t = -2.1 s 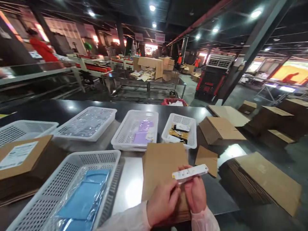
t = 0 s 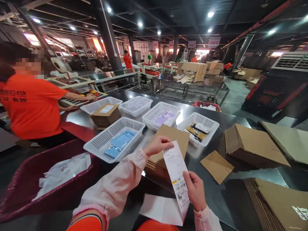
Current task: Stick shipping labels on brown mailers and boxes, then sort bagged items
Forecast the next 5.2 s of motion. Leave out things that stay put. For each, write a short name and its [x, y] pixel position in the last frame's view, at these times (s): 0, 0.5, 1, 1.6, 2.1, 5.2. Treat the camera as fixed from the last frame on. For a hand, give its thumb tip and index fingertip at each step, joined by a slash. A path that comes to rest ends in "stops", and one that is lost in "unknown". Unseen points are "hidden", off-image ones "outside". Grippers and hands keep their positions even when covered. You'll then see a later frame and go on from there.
strip of white shipping labels: [177, 176] [200, 196] [192, 197] [162, 200] [140, 184] [122, 165]
flat brown cardboard mailer: [169, 142] [169, 142] [169, 142] [169, 142] [169, 142] [122, 149]
left hand: [176, 146]/[172, 148] [190, 125]/[188, 127] [195, 141]/[195, 142] [161, 181]/[161, 180] [150, 176]/[152, 179] [125, 143]/[128, 145]
right hand: [183, 172]/[180, 177] [208, 183]/[202, 187] [204, 186]/[206, 195] [164, 178]/[170, 180] [151, 183]/[153, 177] unknown

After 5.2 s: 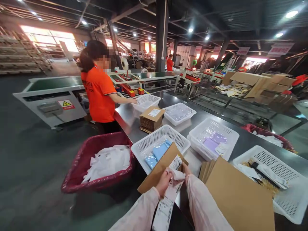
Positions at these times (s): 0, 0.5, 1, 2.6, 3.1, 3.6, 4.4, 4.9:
strip of white shipping labels: [167, 202] [161, 184] [189, 193] [224, 220] [216, 188] [156, 180] outside outside
flat brown cardboard mailer: [161, 168] [162, 157] [157, 149] [157, 149] [157, 149] hidden hidden hidden
flat brown cardboard mailer: [239, 199] [239, 199] [239, 199] [239, 199] [250, 221] [180, 156] [170, 157] [170, 157]
left hand: [173, 171]/[174, 172] [160, 171]/[161, 172] [174, 154]/[172, 148] [234, 214]/[227, 220] [222, 182]/[218, 179] [164, 184]/[164, 186] outside/[233, 230] [245, 219]/[242, 230]

